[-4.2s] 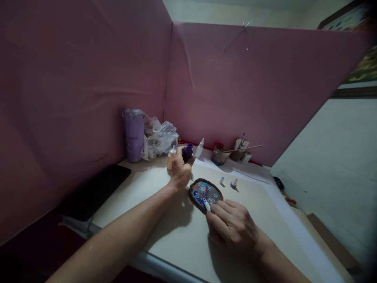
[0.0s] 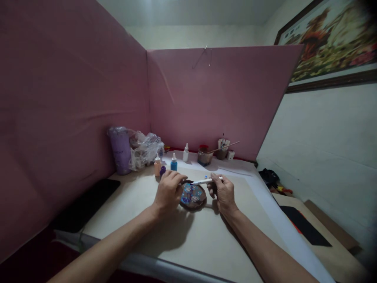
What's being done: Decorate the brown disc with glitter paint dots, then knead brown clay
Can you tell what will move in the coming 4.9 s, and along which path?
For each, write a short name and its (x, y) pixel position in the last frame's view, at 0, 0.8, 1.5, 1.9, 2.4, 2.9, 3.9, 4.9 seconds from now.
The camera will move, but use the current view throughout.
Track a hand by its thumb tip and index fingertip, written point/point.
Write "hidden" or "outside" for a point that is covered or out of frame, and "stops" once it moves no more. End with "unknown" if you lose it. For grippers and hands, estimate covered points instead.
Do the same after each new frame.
left hand: (178, 185)/(187, 181) (180, 191)/(190, 183) (179, 188)/(189, 185) (179, 187)/(187, 192) (184, 191)/(190, 194) (185, 191)/(191, 198) (184, 192)/(191, 197) (182, 189)/(193, 187)

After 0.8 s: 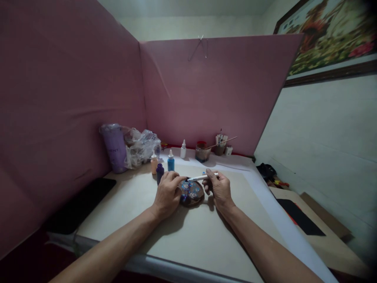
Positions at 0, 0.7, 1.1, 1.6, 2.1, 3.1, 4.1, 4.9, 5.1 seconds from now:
left hand: (177, 188)/(187, 179) (176, 185)/(186, 182) (176, 184)/(184, 188) (181, 188)/(188, 190) (182, 188)/(189, 194) (182, 189)/(188, 193) (179, 186)/(190, 183) (184, 189)/(189, 193) (186, 191)/(190, 194)

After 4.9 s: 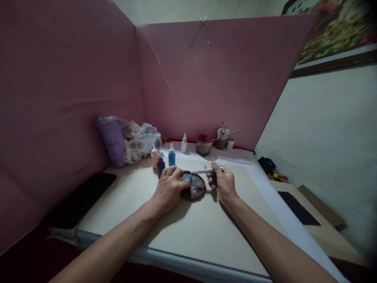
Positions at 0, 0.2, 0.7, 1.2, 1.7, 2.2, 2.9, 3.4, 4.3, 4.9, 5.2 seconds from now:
left hand: (185, 183)/(191, 187) (188, 185)/(191, 188) (184, 185)/(185, 188) (179, 181)/(187, 178) (176, 179)/(188, 173) (176, 183)/(186, 175) (177, 181)/(187, 176) (177, 182)/(186, 185) (178, 182)/(184, 185) (180, 182)/(186, 187) (168, 177)/(178, 170)
right hand: (214, 160)/(213, 170) (214, 160)/(213, 170) (215, 160)/(213, 170) (212, 161)/(213, 170) (212, 161)/(212, 169) (207, 165)/(208, 171) (207, 166)/(208, 171) (214, 162)/(215, 168) stops

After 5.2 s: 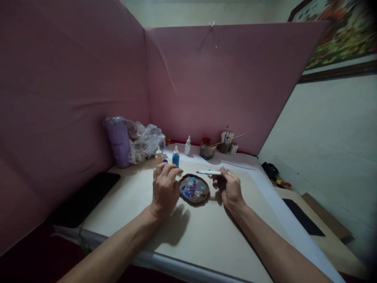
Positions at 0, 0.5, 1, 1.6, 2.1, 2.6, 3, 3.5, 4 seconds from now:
left hand: (173, 179)/(183, 173) (177, 164)/(185, 153) (181, 172)/(188, 176) (177, 170)/(185, 160) (180, 170)/(186, 161) (185, 177)/(193, 174) (182, 181)/(190, 175) (181, 177)/(190, 176) (180, 185)/(186, 184)

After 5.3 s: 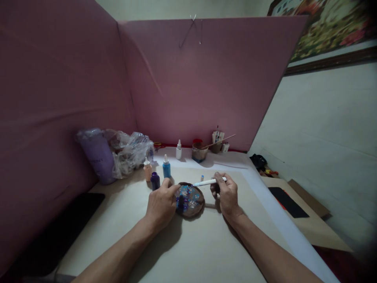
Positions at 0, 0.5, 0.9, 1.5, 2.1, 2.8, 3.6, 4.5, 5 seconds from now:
left hand: (174, 191)/(181, 187) (174, 195)/(178, 196) (175, 193)/(178, 194) (174, 195)/(178, 196) (174, 193)/(178, 194) (174, 191)/(184, 184) (174, 196)/(186, 192) (173, 190)/(177, 191) (174, 193)/(178, 194)

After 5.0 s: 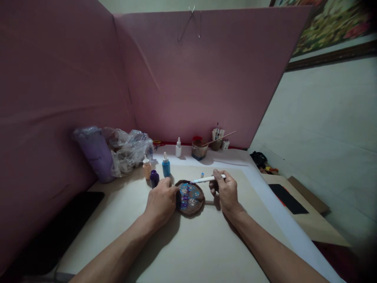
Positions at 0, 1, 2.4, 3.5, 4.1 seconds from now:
white pen-like paint tool: (209, 179) (207, 180) (203, 182) (199, 179) (196, 182)
left hand: (173, 191)/(178, 192) (174, 193)/(185, 183) (175, 194)/(188, 180) (170, 187)/(178, 170) (178, 191)/(189, 175)
right hand: (215, 170)/(215, 177) (214, 170)/(214, 178) (204, 178)/(208, 182) (203, 179)/(207, 179) (201, 184)/(202, 184)

